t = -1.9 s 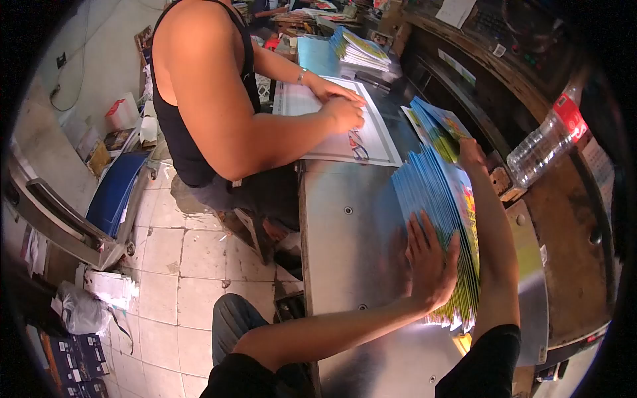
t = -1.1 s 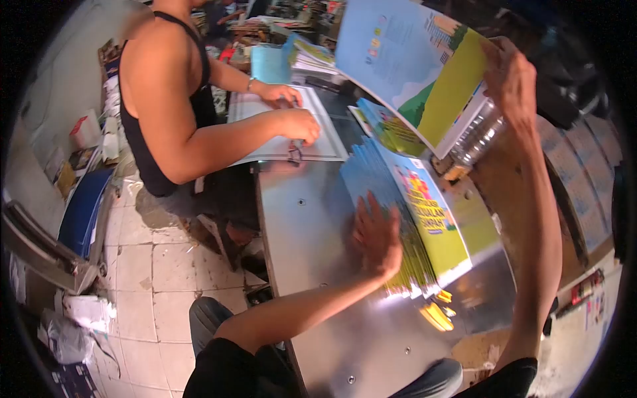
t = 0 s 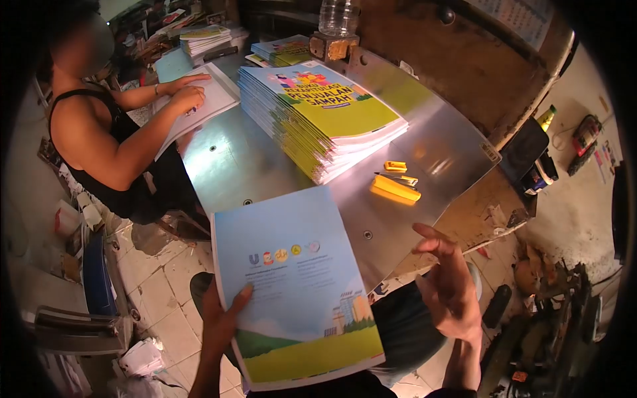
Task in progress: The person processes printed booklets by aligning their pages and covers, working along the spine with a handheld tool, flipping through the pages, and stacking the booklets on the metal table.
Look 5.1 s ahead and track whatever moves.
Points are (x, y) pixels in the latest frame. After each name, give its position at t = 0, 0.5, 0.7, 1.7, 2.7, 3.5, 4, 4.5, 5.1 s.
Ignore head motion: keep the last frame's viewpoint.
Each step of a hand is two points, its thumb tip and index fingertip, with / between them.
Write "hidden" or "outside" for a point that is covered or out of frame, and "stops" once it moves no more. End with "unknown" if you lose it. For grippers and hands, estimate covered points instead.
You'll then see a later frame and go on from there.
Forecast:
blue and green booklet: (294, 287) (304, 281) (287, 291) (297, 279) (293, 289) (255, 288) (247, 300) (261, 305) (285, 293)
small bunch of blue and green booklets: (298, 289) (304, 285) (349, 277) (306, 194) stops
left hand: (249, 288)/(236, 272) (248, 286)/(235, 285) (232, 292)/(218, 289) (297, 335)/(286, 270) (176, 291)/(169, 267) (181, 280)/(173, 248) (201, 274)/(197, 244) (237, 323)/(227, 257) unknown
right hand: (424, 291)/(418, 248) (465, 241)/(423, 211) (461, 250)/(424, 219) (297, 384)/(302, 270) (466, 287)/(468, 266) (348, 300)/(347, 252) (311, 360)/(260, 278) (373, 301)/(374, 254) (417, 200)/(414, 182)

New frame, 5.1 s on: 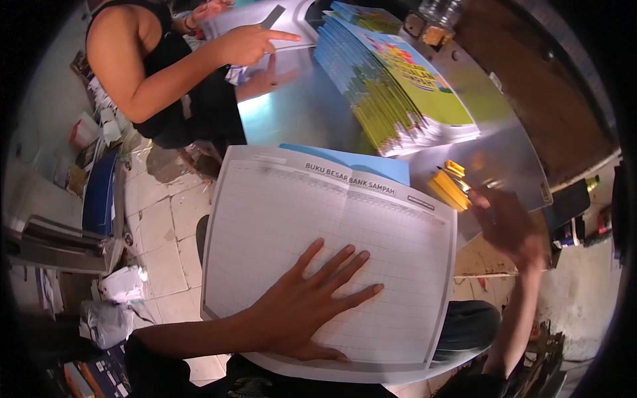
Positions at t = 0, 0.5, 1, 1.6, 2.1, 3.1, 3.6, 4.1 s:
blue and green booklet: (327, 265) (338, 259) (318, 251) (312, 246) (316, 244) (320, 242) (322, 240) (316, 244)
yellow stapler: (452, 189) (469, 179) (370, 220) (354, 219) (357, 210) (370, 202) (361, 215) (357, 218)
right hand: (475, 210)/(477, 191) (470, 185)/(464, 177) (390, 238)/(378, 214) (390, 236)/(376, 215) (379, 239)/(375, 219) (375, 219)/(376, 226) (388, 241)/(369, 214) (388, 242)/(371, 217)

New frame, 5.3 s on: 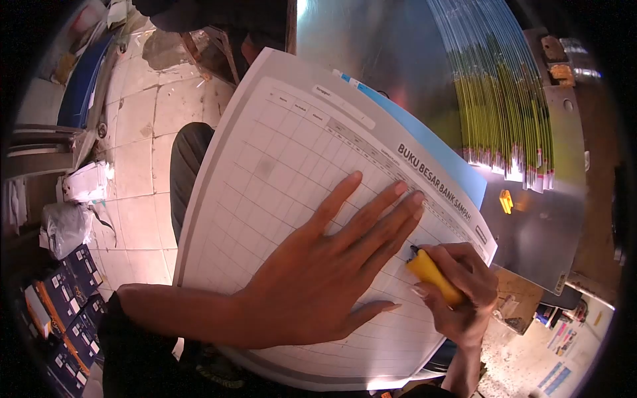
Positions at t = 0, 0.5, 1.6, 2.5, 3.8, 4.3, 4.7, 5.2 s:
blue and green booklet: (338, 229) hidden (345, 232) (339, 243) hidden hidden (327, 238) (325, 238)
yellow stapler: (434, 277) (427, 279) (436, 275) (472, 264) (383, 334) (385, 332) (402, 324) (412, 319)
right hand: (417, 283)/(426, 245) (403, 293)/(417, 261) (416, 281)/(430, 251) (477, 276)/(473, 246) (382, 337)/(387, 316) (378, 336)/(387, 315) (377, 333)/(393, 308) (393, 329)/(402, 301)

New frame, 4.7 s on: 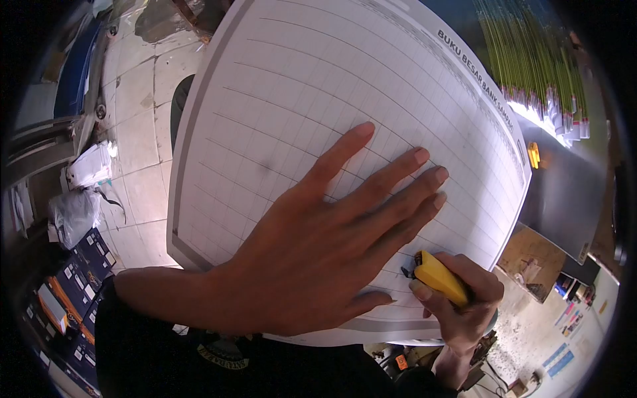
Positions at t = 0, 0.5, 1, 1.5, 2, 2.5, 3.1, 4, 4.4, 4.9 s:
blue and green booklet: (353, 174) (353, 174) (346, 179) (347, 178) (347, 180) (342, 178) (355, 177) (354, 177) (360, 172) (376, 184)
yellow stapler: (441, 279) (449, 273) (428, 292) (420, 293) (417, 292) (420, 301) (405, 305) (412, 297) (412, 294) (467, 285)
left hand: (381, 308)/(427, 212) (382, 308)/(431, 211) (385, 306)/(427, 212) (386, 307)/(425, 211) (398, 301)/(420, 207) (386, 324)/(427, 210) (382, 333)/(427, 209) (379, 333)/(429, 210) (396, 328)/(425, 205) (374, 334)/(436, 214)
right hand: (413, 290)/(430, 259) (429, 285)/(437, 252) (420, 294)/(429, 263) (413, 292)/(420, 268) (409, 293)/(417, 270) (391, 314)/(416, 272) (389, 314)/(398, 297) (393, 310)/(406, 287) (397, 299)/(408, 283) (452, 302)/(473, 267)

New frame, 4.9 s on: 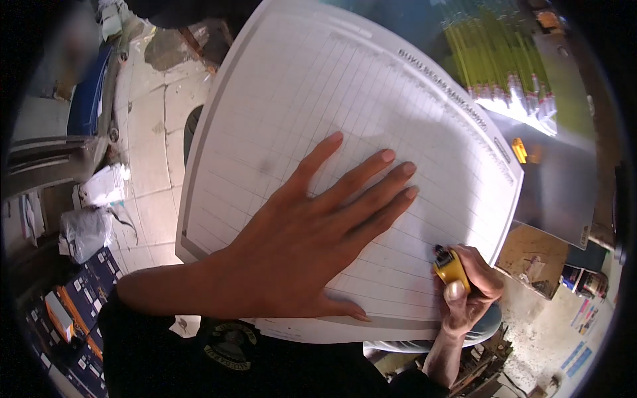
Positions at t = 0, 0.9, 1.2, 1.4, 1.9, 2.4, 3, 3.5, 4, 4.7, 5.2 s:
blue and green booklet: (353, 184) (423, 226) hidden hidden (388, 209) (403, 251) (356, 199) (336, 173) (329, 163) stops
yellow stapler: (451, 271) (560, 324) (557, 313) (558, 310) (557, 314) (541, 292) (462, 198) (454, 180) (445, 184) (448, 184) (437, 184)
left hand: (364, 323)/(409, 205) (270, 329)/(309, 317) unknown
right hand: (439, 290)/(454, 253) (553, 340)/(564, 305) (558, 327)/(565, 306) (564, 318)/(570, 294) (562, 320)/(569, 299) (545, 299)/(553, 271) (448, 210)/(458, 170) (439, 193)/(439, 149) (435, 201)/(432, 156) (435, 197)/(438, 156) (431, 195)/(429, 159)

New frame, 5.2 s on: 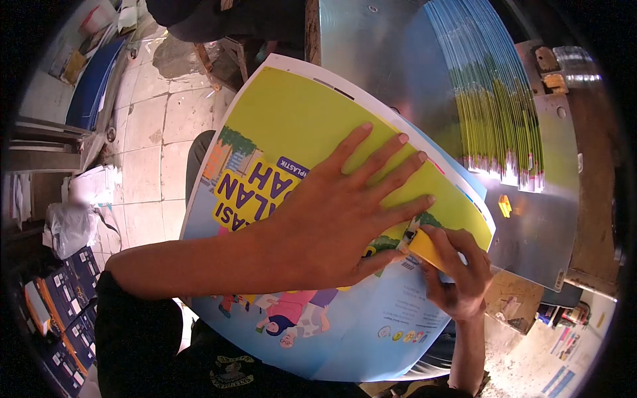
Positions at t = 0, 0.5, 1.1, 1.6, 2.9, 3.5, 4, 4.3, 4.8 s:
blue and green booklet: (338, 229) (339, 230) (341, 232) (377, 257) (346, 252) (323, 245) stops
yellow stapler: (430, 249) (424, 248) (448, 240) (471, 230) (396, 335) (386, 338) (372, 343) (381, 340) (377, 340)
left hand: (405, 255)/(424, 200) (404, 258)/(424, 200) (402, 259)/(425, 198) (398, 248)/(436, 236) (362, 350)/(396, 291) stops
right hand: (423, 255)/(427, 230) (420, 263)/(422, 228) (427, 252)/(431, 224) (462, 225)/(457, 200) (389, 343)/(387, 319) (379, 341)/(376, 319) (378, 344)/(371, 332) (375, 344)/(375, 326) (375, 341)/(373, 322)

